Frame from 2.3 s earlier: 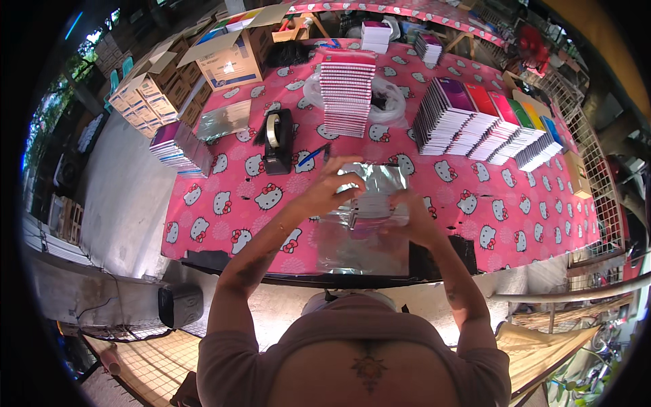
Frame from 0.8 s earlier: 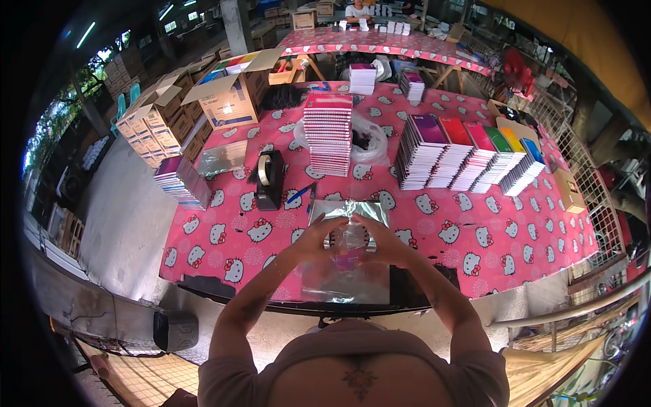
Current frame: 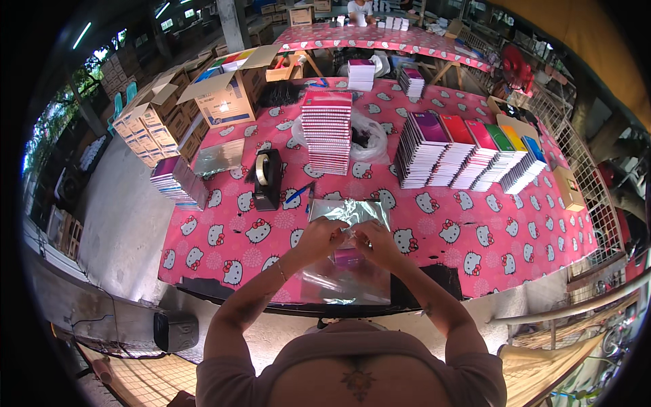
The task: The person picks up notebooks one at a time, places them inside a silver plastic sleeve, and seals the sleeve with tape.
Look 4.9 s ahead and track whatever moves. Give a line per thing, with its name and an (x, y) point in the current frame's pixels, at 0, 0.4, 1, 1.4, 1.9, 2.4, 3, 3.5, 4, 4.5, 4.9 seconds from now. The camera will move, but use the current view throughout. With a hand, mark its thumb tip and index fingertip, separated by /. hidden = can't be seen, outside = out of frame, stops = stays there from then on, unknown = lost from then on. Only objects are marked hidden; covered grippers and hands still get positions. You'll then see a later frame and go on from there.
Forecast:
plastic-wrapped notebook bundle: (349, 249) (351, 246) (358, 244) (351, 245) (349, 246) (347, 244) (350, 244) (355, 239) (359, 246) (359, 263) (360, 262)
left hand: (344, 238)/(345, 231) (345, 233)/(342, 218) (261, 195)/(262, 198) (296, 191)/(293, 192) (345, 220)/(344, 217) (348, 215)/(348, 218) (346, 231)/(340, 225) (356, 257)/(357, 217) (339, 260)/(325, 236) (258, 193)/(259, 194) (279, 210)/(277, 208)
right hand: (356, 244)/(354, 233) (356, 237)/(361, 220) (360, 236)/(365, 223) (358, 235)/(363, 223) (356, 235)/(361, 222) (354, 234)/(357, 221) (355, 235)/(359, 221) (356, 235)/(362, 220) (372, 255)/(370, 242) (355, 270)/(359, 240) (346, 262)/(353, 250)

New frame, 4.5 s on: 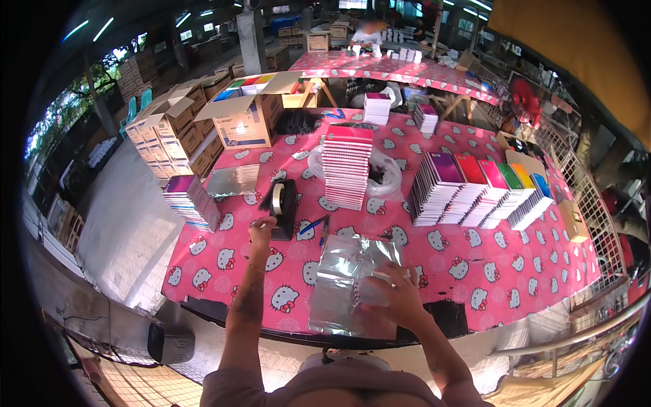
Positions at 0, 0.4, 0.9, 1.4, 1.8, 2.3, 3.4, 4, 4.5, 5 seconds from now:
left hand: (277, 221)/(278, 222) (298, 240)/(296, 238) (357, 278)/(365, 271) (376, 276)/(380, 272) (358, 254)/(362, 248) (362, 277)/(369, 269) (368, 281)/(373, 270) (363, 303)/(376, 286) (379, 283)/(374, 281) (326, 244)/(317, 230)
right hand: (370, 305)/(377, 277) (364, 297)/(371, 286) (360, 298)/(364, 283) (382, 313)/(388, 291) (375, 313)/(373, 291) (364, 305)/(365, 278) (383, 281)/(382, 271) (382, 301)/(379, 287) (379, 291)/(386, 274) (379, 286)/(383, 276)

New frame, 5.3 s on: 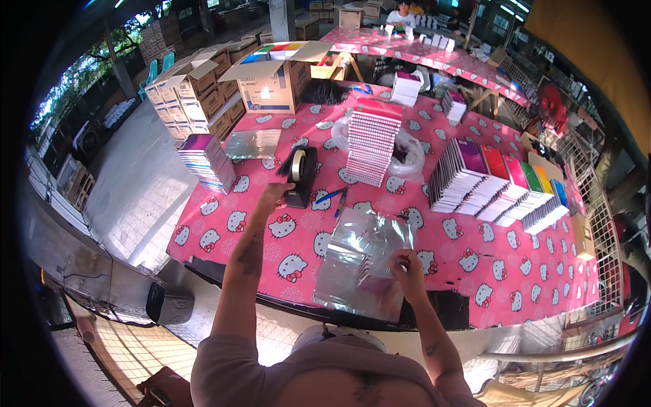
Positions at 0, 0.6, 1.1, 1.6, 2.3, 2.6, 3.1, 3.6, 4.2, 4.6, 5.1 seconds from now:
plastic-wrapped notebook bundle: (378, 275) (378, 271) (378, 268) (368, 260) (186, 137) (178, 138) stops
blue spiral notebook: (559, 193) (559, 193) (559, 193) (559, 193) (559, 193) (559, 193) (559, 193) (577, 207) (571, 265) stops
yellow spiral notebook: (543, 180) (543, 180) (543, 180) (543, 180) (543, 180) (543, 180) (543, 180) (560, 178) (591, 252) stops
green spiral notebook: (531, 177) (531, 177) (531, 177) (531, 177) (531, 177) (531, 177) (531, 177) (531, 177) (531, 177) (525, 258) (522, 270)
pink spiral notebook: (515, 171) (515, 171) (515, 171) (515, 171) (515, 171) (515, 171) (515, 171) (515, 171) (515, 171) (540, 206) (525, 264)
left hand: (288, 184)/(287, 186) (359, 227)/(358, 225) (382, 241)/(379, 245) (363, 279)/(352, 253) (177, 129)/(184, 142) (173, 147)/(174, 156) (474, 230)/(479, 215) (540, 188)/(544, 180) (519, 227)/(527, 209) (521, 221)/(533, 211) (525, 241)/(521, 242)
right hand: (390, 263)/(394, 256) (387, 262)/(393, 252) (385, 263)/(393, 251) (374, 270)/(380, 247) (407, 281)/(404, 276) (409, 291)/(410, 289) (521, 240)/(534, 227) (560, 221)/(562, 215) (532, 208)/(538, 193) (510, 278)/(512, 269) (506, 276)/(503, 264)

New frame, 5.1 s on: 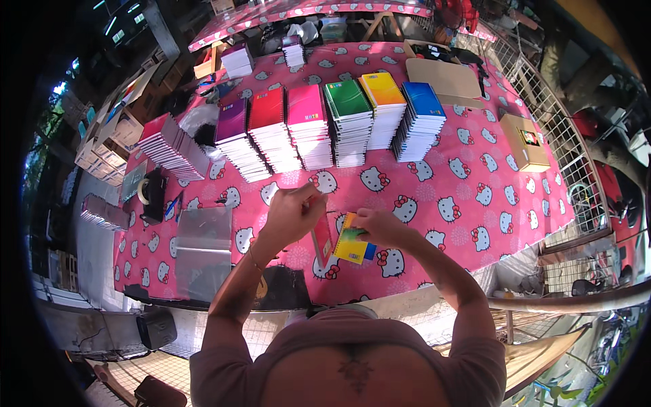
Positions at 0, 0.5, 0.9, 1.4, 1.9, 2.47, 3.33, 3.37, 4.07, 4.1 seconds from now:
green spiral notebook: (356, 234) (368, 251) (368, 251) (368, 251) (368, 251) hidden hidden hidden hidden hidden
pink spiral notebook: (321, 236) (348, 244) (348, 244) (348, 244) hidden hidden hidden hidden hidden hidden
red spiral notebook: (267, 108) (267, 108) (300, 122) (323, 182) (335, 251) (335, 251) (335, 251) (335, 251) hidden hidden
blue spiral notebook: (422, 99) (422, 99) (422, 99) (422, 99) (414, 114) (372, 253) (367, 263) (366, 263) hidden hidden
pink spiral notebook: (306, 104) (306, 104) (306, 104) (306, 104) (300, 109) (356, 244) (353, 246) (352, 246) hidden hidden
purple spiral notebook: (231, 119) (231, 119) (231, 119) (231, 119) (231, 119) (231, 119) (224, 123) (221, 124) (347, 245) (345, 246)
left hand: (325, 199)/(318, 201) (338, 180)/(333, 161) (289, 154)/(296, 131) (319, 220)/(325, 203) (298, 129)/(300, 114) (344, 254)/(348, 232) (216, 121)/(208, 125) (215, 122)/(208, 124) (332, 246)/(319, 228) (330, 248)/(316, 231)
right hand: (361, 238)/(352, 222) (369, 188)/(375, 172) (315, 126)/(328, 106) (373, 222)/(388, 200) (427, 136)/(425, 121) (388, 214)/(385, 195) (370, 248)/(380, 231) (369, 248)/(378, 231) (356, 239)/(360, 233) (347, 242)/(352, 233)

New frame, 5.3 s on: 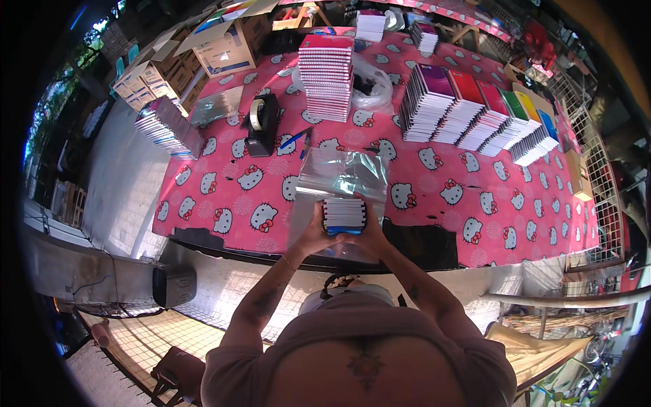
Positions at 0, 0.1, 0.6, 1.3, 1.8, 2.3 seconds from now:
blue spiral notebook: (345, 230) (346, 230) (346, 212) (345, 191) stops
left hand: (345, 240)/(329, 198) (344, 240)/(328, 200) (361, 233)/(349, 196) (334, 179)/(318, 191) (309, 232)/(304, 228) (308, 236)/(311, 231)
right hand: (338, 237)/(355, 195) (338, 236)/(350, 199) (344, 232)/(356, 198) (358, 197)/(366, 206) (359, 250)/(359, 242) (361, 246)/(362, 240)

